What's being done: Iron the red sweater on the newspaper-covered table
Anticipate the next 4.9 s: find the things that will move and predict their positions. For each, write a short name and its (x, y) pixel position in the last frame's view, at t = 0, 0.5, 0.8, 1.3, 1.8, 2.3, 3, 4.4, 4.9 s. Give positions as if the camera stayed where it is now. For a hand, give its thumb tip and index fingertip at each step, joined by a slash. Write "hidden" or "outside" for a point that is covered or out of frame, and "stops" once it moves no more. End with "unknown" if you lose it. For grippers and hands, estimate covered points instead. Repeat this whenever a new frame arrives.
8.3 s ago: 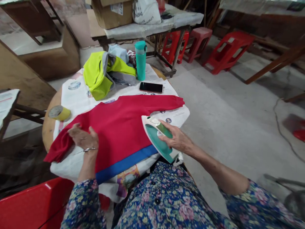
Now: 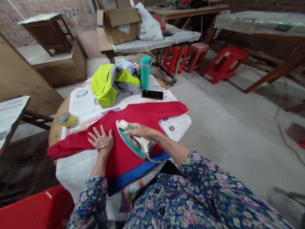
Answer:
teal and white iron: (133, 138) (157, 158) (173, 143) (172, 127) (173, 122) (173, 126) (162, 131) (178, 117) (161, 112)
left hand: (110, 129)/(101, 126) (109, 128)/(100, 126) (127, 128)/(123, 120) (148, 128)/(144, 120) (137, 125)/(139, 125) (140, 125)/(140, 124) (155, 144)/(143, 123) (150, 136)/(146, 126) (149, 135)/(145, 125)
right hand: (120, 134)/(126, 133) (145, 152)/(149, 150) (162, 129)/(170, 136) (163, 111)/(170, 118) (165, 105)/(171, 113) (164, 112)/(172, 118) (152, 118)/(162, 123) (172, 101)/(176, 105) (148, 99)/(153, 105)

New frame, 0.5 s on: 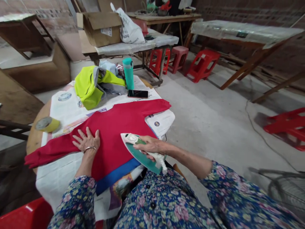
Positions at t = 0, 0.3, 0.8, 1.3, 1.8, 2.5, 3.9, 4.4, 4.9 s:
teal and white iron: (142, 152) (156, 136) (156, 122) (156, 118) (157, 121) (146, 127) (161, 113) (144, 110) (155, 114)
left hand: (96, 130)/(86, 129) (115, 128)/(110, 121) (136, 127)/(132, 119) (125, 125)/(127, 124) (128, 125)/(128, 124) (143, 141)/(130, 122) (138, 134)/(134, 125) stops
right hand: (131, 147)/(135, 146) (146, 125)/(154, 131) (147, 108)/(153, 114) (147, 102)/(153, 110) (148, 109)/(155, 114) (136, 116)/(145, 119) (154, 98)/(158, 102) (131, 98)/(137, 103) (149, 96)/(151, 102)

